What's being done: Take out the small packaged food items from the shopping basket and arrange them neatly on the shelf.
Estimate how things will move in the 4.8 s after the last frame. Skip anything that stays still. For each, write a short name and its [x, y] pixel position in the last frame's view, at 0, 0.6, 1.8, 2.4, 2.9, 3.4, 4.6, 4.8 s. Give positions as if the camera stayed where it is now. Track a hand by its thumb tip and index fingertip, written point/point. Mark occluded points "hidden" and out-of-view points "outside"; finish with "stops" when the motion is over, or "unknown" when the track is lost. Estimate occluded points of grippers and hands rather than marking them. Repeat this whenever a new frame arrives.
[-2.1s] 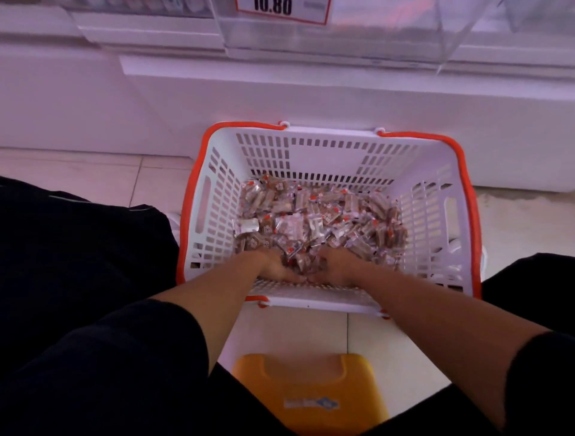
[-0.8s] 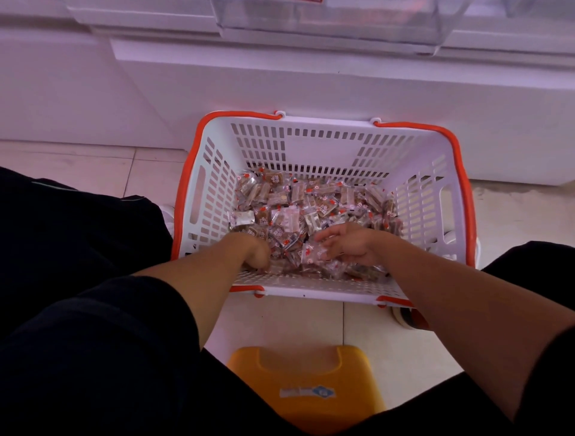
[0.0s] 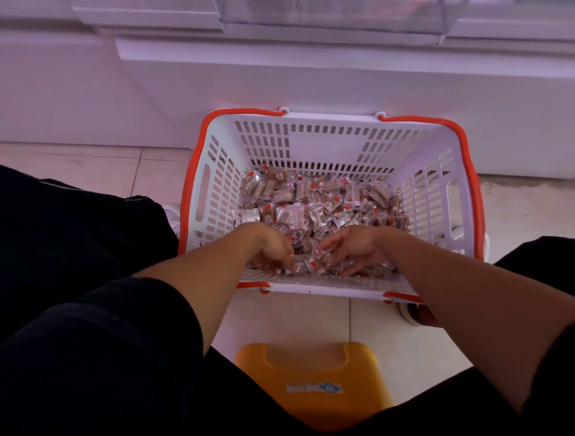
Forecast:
bunch of clear-wrapped brown snacks: [310, 258] [312, 185] outside outside outside outside outside outside
left hand: [295, 268]/[289, 268] [296, 211]/[308, 193] outside outside outside outside [281, 238]/[263, 235] [291, 267]/[266, 229]
right hand: [331, 265]/[315, 253] [331, 188]/[316, 166] [359, 22]/outside outside outside outside [337, 251]/[341, 244] [324, 272]/[345, 248]

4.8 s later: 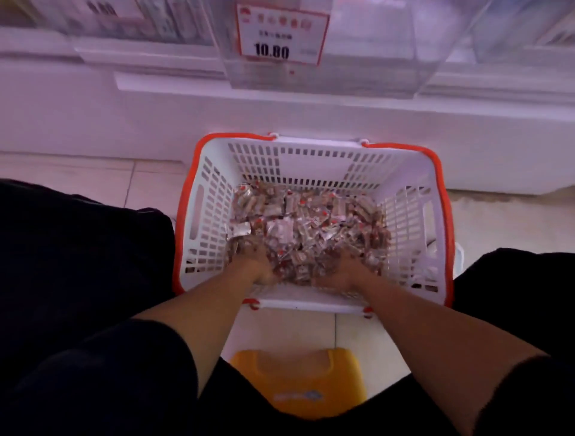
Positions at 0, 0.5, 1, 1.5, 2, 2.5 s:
bunch of clear-wrapped brown snacks: hidden hidden [287, 260] [291, 257] [302, 233] [303, 214]
left hand: [280, 280]/[256, 243] [271, 259]/[261, 247] [282, 256]/[269, 244] [289, 230]/[286, 244] [306, 229]/[313, 231] [321, 232]/[323, 220]
right hand: [311, 285]/[332, 260] [276, 268]/[296, 243] [287, 241]/[293, 254] [314, 267]/[309, 266] [326, 214]/[318, 214] [313, 217]/[311, 183]

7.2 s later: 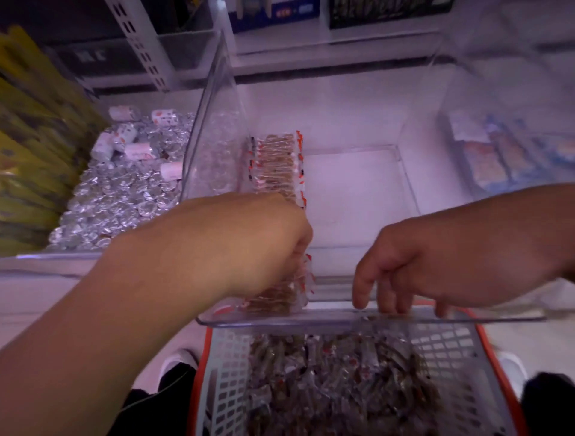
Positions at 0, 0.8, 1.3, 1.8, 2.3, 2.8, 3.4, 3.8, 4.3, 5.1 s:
bunch of clear-wrapped brown snacks: [280, 289] [255, 280] stops
single clear-wrapped brown snack: hidden [329, 149] [314, 141] [320, 144] stops
bunch of clear-wrapped brown snacks: hidden hidden hidden hidden hidden hidden [359, 389] [345, 389] [380, 428] outside
left hand: [303, 264]/[296, 257] [276, 202]/[246, 213] [262, 217]/[265, 214] [273, 213]/[263, 220] outside/[281, 383] [327, 394]/[290, 358] [294, 383]/[275, 371] [312, 360]/[314, 353] [316, 350]/[342, 358] [387, 402]/[417, 348]
right hand: [402, 290]/[368, 319] [343, 156]/[344, 152] [330, 142]/[339, 134] [363, 111]/[344, 106] outside/[357, 417] [349, 416]/[358, 354] [356, 388]/[354, 396] [361, 403]/[352, 381] outside/[355, 413] outside/[418, 386]

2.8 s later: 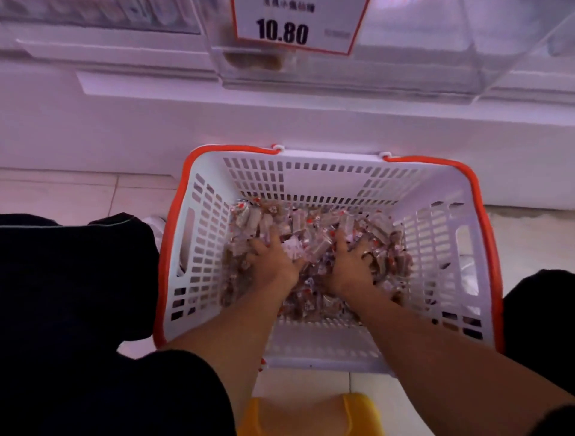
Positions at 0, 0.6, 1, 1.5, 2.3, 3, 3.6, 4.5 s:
bunch of clear-wrapped brown snacks: hidden [340, 249] [334, 226] [476, 61] hidden hidden outside outside
left hand: [306, 258]/[272, 226] [276, 240]/[256, 232] [302, 193]/[304, 188] outside/[384, 8] unknown
right hand: [324, 278]/[342, 226] [337, 247]/[334, 253] [349, 230]/[341, 216] [495, 59]/[389, 86] unknown

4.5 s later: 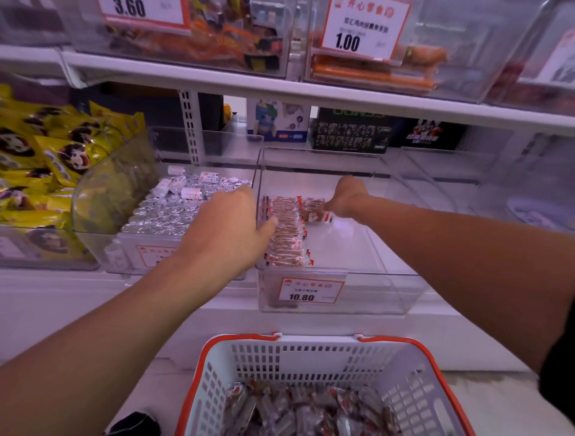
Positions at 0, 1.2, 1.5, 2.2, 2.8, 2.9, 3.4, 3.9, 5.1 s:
bunch of clear-wrapped brown snacks: hidden hidden outside [334, 381] [378, 327] [379, 325] [365, 332] [379, 326] [314, 218]
left hand: [273, 212]/[249, 215] outside outside [320, 409]/[323, 398] [351, 325]/[357, 316] [356, 323]/[358, 314] [365, 319]/[385, 323] [400, 350]/[368, 290] [259, 243]/[247, 262]
right hand: [324, 209]/[339, 202] outside outside [359, 382]/[351, 374] [415, 347]/[395, 317] [414, 349]/[396, 314] [378, 348]/[359, 279] [390, 362]/[373, 312] [321, 230]/[324, 219]

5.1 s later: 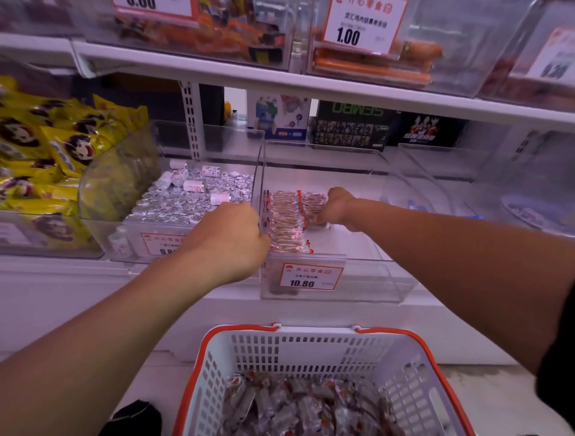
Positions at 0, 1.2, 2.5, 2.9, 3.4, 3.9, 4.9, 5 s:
bunch of clear-wrapped brown snacks: [314, 210] hidden hidden [324, 218] [324, 218] [324, 218] [324, 218] hidden
bunch of clear-wrapped brown snacks: hidden hidden outside outside [376, 315] [359, 301] [364, 275] [360, 220]
left hand: [262, 231]/[249, 248] outside/[230, 421] outside [299, 431]/[291, 422] [366, 287]/[376, 314] [352, 268]/[375, 281] [365, 239]/[344, 249] [335, 196]/[318, 215]
right hand: [320, 223]/[324, 212] outside outside outside [401, 341]/[383, 313] [362, 309]/[351, 253] [356, 302]/[351, 261] [351, 245]/[350, 216]

